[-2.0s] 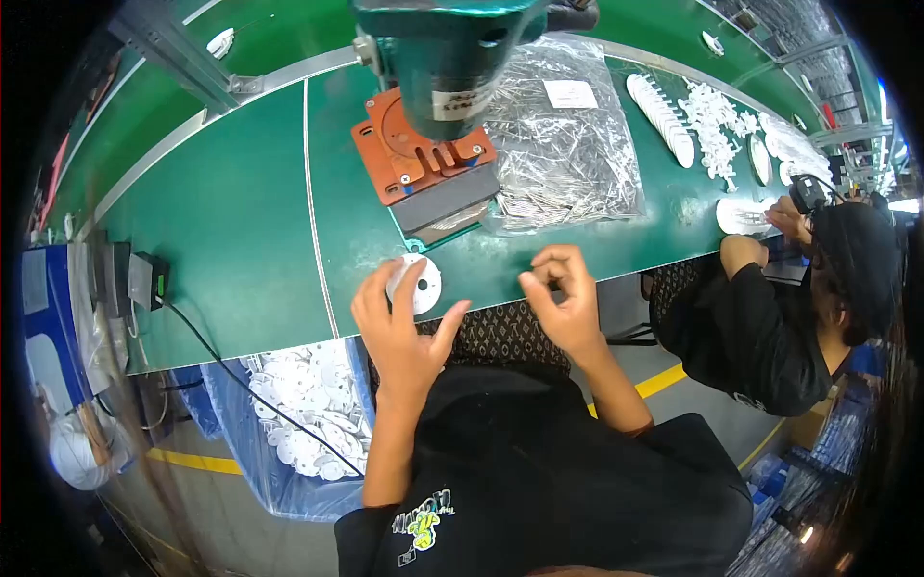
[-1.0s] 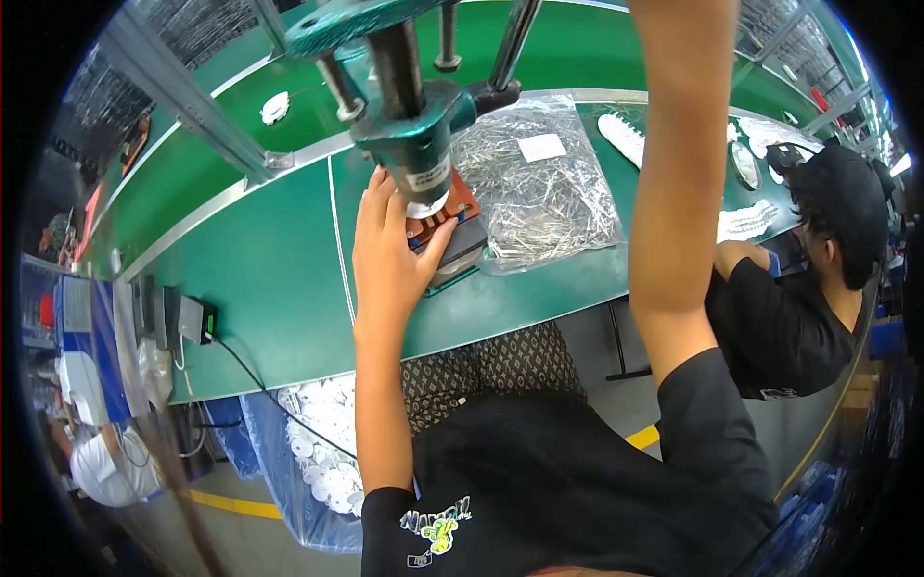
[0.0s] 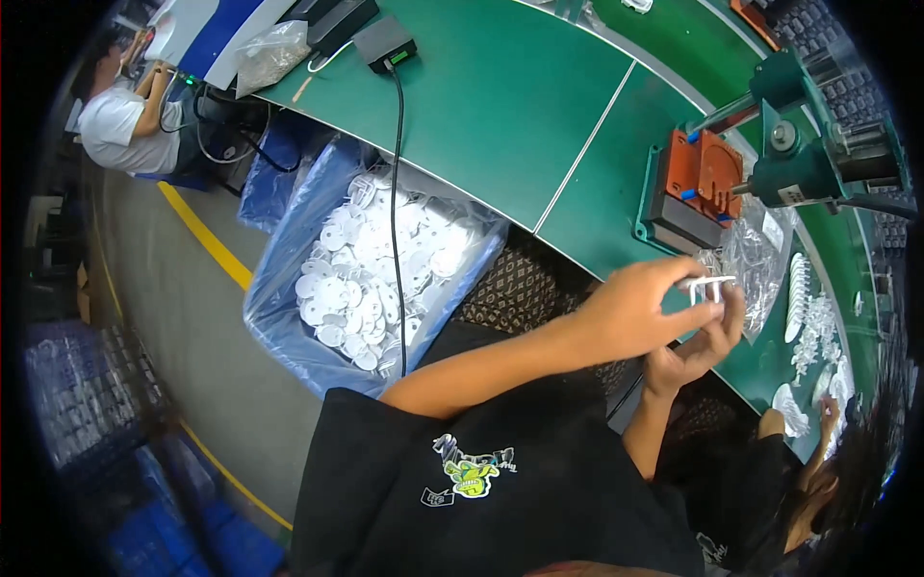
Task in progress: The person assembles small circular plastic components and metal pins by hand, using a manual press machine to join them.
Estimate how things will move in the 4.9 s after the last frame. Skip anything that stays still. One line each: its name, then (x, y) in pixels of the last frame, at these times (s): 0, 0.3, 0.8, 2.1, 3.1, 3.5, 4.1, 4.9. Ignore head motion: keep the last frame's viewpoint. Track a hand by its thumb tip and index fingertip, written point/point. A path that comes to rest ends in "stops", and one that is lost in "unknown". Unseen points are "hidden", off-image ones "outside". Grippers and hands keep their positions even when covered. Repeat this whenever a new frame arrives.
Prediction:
white plastic disc: (706, 286) (674, 311) (788, 349) hidden hidden hidden hidden hidden
white plastic disc: hidden hidden hidden (405, 125) (443, 253) (459, 305) (584, 239) (654, 284)
left hand: (709, 311)/(698, 275) (683, 340)/(677, 312) (312, 230)/(310, 220) (398, 139)/(392, 128) (572, 275)/(571, 264) (448, 299)/(455, 286) (557, 247)/(566, 232) (634, 309)/(654, 281)
right hand: (659, 312)/(712, 320) (638, 318)/(685, 317) (778, 338)/(794, 344) (693, 277)/(699, 272) (705, 278)/(712, 274) (711, 285)/(717, 279) (681, 306)/(687, 292) (655, 303)/(665, 296)

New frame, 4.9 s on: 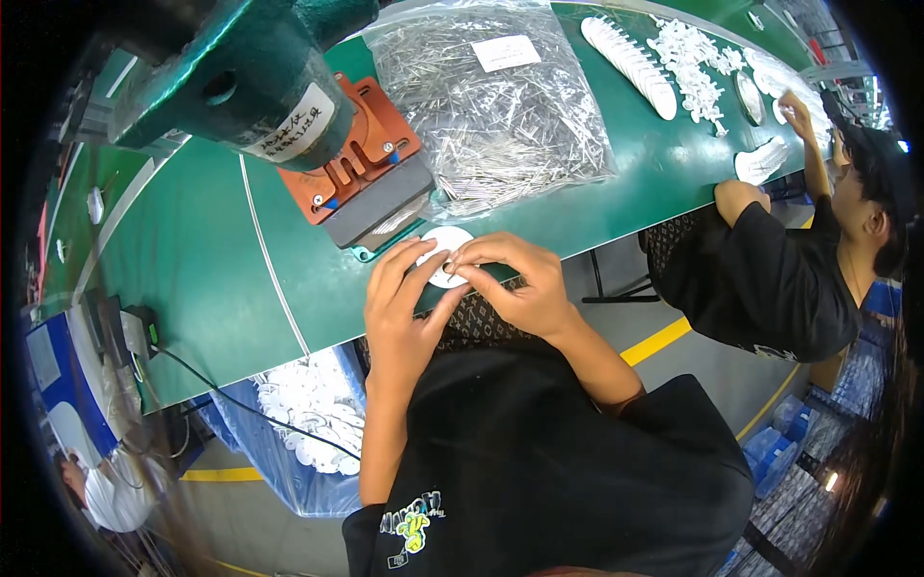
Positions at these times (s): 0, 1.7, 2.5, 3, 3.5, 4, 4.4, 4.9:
white plastic disc: (446, 255) (352, 141) (342, 119) (454, 277) (686, 117) (664, 117) (664, 113) (663, 109)
green manual press machine: (260, 94) (260, 94) (260, 94) (260, 94) (260, 94) (239, 141) (305, 88) (183, 238)
left hand: (458, 289)/(443, 254) (398, 157)/(333, 107) (343, 167)/(314, 120) (459, 288)/(450, 254) (362, 202)/(277, 170) (337, 174)/(302, 152) (345, 169)/(303, 119) (292, 229)/(273, 212)

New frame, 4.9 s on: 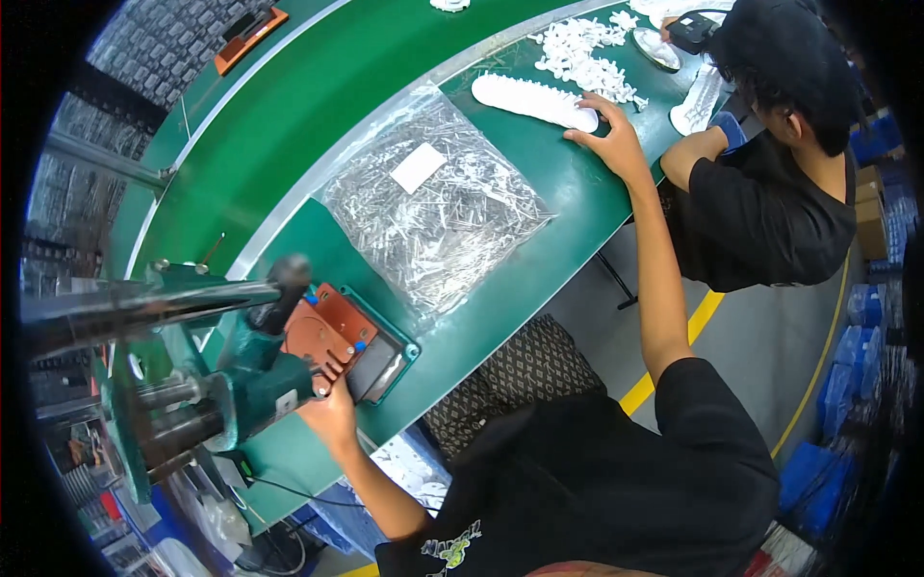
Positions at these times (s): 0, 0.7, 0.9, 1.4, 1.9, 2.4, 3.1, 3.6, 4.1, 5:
white plastic disc: hidden hidden hidden hidden (413, 423) (450, 328) (455, 339) (455, 340) (453, 338) (336, 353)
thin metal pin: hidden hidden hidden hidden (464, 299) (467, 312) (457, 353) (457, 357) hidden hidden
left hand: (330, 362)/(311, 354) (425, 505)/(408, 508) (437, 488)/(425, 498) (446, 522)/(431, 521) (399, 432)/(373, 416) (466, 348)/(426, 315) (487, 364)/(422, 323) (490, 365)/(428, 323) (476, 388)/(424, 323) (355, 376)/(318, 355)
right hand: (570, 132)/(580, 103) (448, 288)/(445, 278) (441, 285)/(441, 278) (460, 257)/(456, 250) (474, 288)/(466, 284) (485, 303)/(467, 303) (469, 350)/(466, 342) (468, 355)/(466, 346) (465, 361)/(454, 353) (382, 369)/(345, 366)

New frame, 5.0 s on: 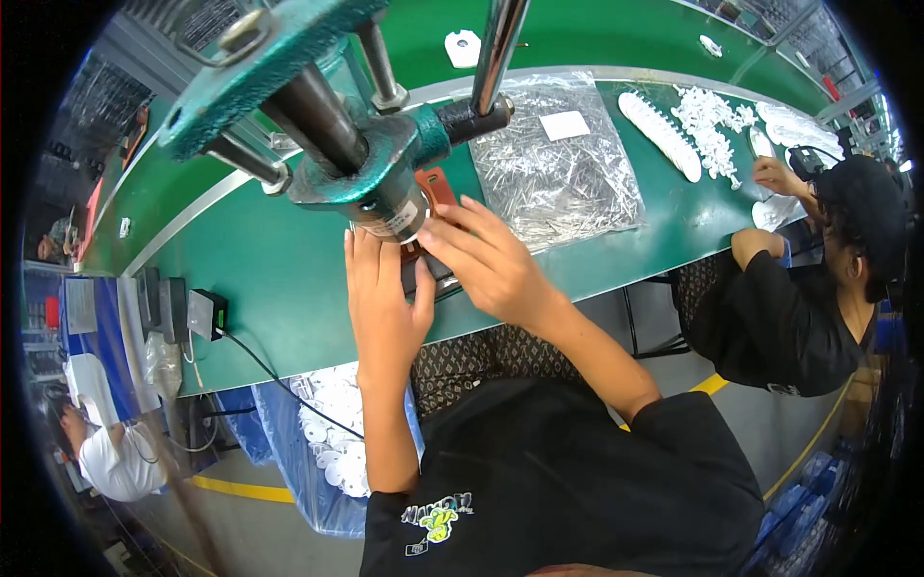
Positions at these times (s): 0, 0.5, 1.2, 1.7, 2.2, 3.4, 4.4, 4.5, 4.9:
white plastic disc: (416, 231) (416, 214) (403, 217) (470, 319) (695, 178) hidden hidden hidden hidden
white plastic disc: hidden hidden hidden hidden hidden (294, 436) (485, 304) (491, 300) (493, 300)
press lever with red knob: (497, 50) (497, 28) (514, 29) (487, 63) stops
left hand: (414, 265)/(394, 224) (425, 246)/(400, 204) (414, 240)/(394, 210) (480, 348)/(454, 304) (285, 431)/(279, 424) (285, 443)/(270, 437) (493, 331)/(488, 311) (502, 325)/(490, 300) (504, 324)/(490, 299)
right hand: (451, 267)/(425, 242) (693, 30)/outside unknown

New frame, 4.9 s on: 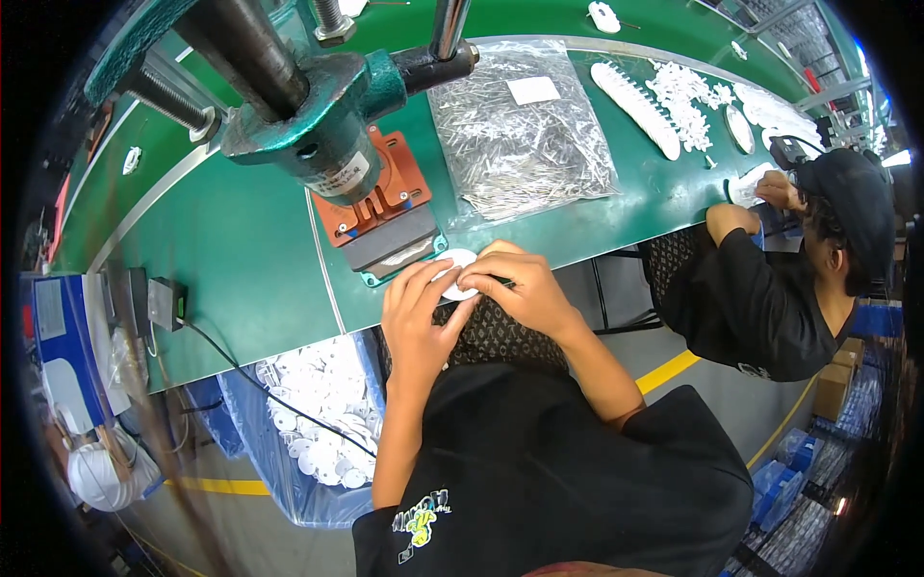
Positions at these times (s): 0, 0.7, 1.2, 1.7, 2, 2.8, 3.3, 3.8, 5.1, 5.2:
white plastic disc: (458, 274) (437, 266) (427, 277) (383, 180) (375, 170) (437, 110) (447, 123) (380, 332) (669, 149) hidden
press lever with red knob: (449, 25) (449, 25) (449, 25) (449, 25) outside outside stops
left hand: (470, 299)/(454, 273) (453, 301)/(445, 273) (443, 307)/(429, 287) (410, 216)/(371, 180) (398, 200)/(340, 165) (401, 201)/(375, 167) (410, 186)/(381, 158) (427, 342)/(398, 304) (349, 410)/(343, 404) (359, 388)/(353, 382)
right hand: (471, 282)/(466, 278) (452, 291)/(458, 279) (504, 267)/(506, 258) (487, 229)/(488, 207) unknown

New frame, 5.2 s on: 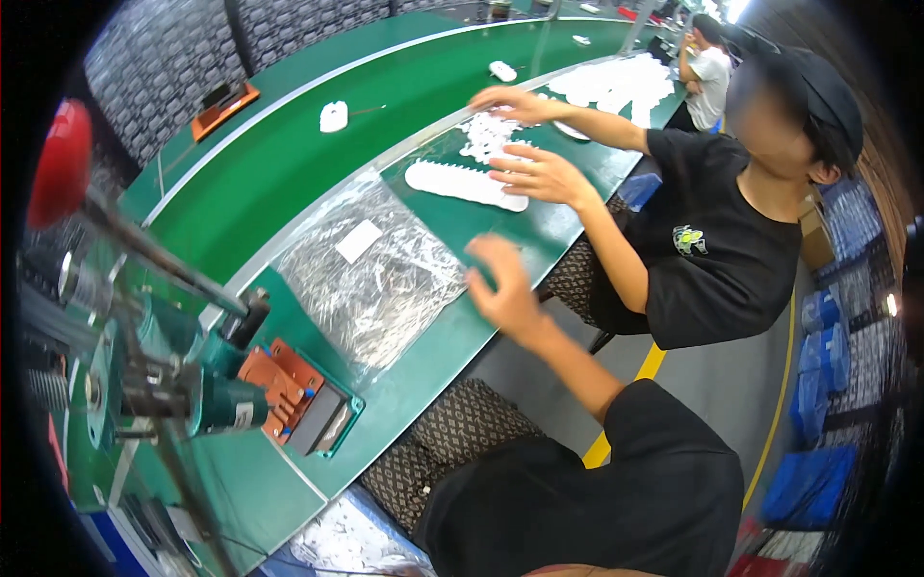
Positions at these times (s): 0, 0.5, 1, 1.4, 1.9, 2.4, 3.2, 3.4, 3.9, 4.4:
white plastic disc: hidden hidden outside (407, 404) (411, 380) (410, 378) (405, 407) (388, 401) (376, 460) (293, 409)
thin metal pin: hidden hidden (381, 350) (405, 356) (406, 366) hidden hidden hidden hidden hidden
left hand: (390, 530)/(383, 528) (393, 534)/(388, 531) outside (400, 416)/(383, 414) (414, 387)/(388, 381) (414, 383)/(386, 382) (441, 423)/(431, 434) (425, 422)/(419, 430) (396, 456)/(364, 430) (307, 432)/(297, 422)
right hand: (472, 276)/(473, 249) (368, 362)/(366, 345) (390, 351)/(385, 344) (420, 347)/(414, 338) (419, 365)/(420, 357) (412, 369)/(413, 362) (414, 425)/(394, 398) (404, 416)/(384, 392) (398, 452)/(369, 444) (420, 376)/(409, 364)

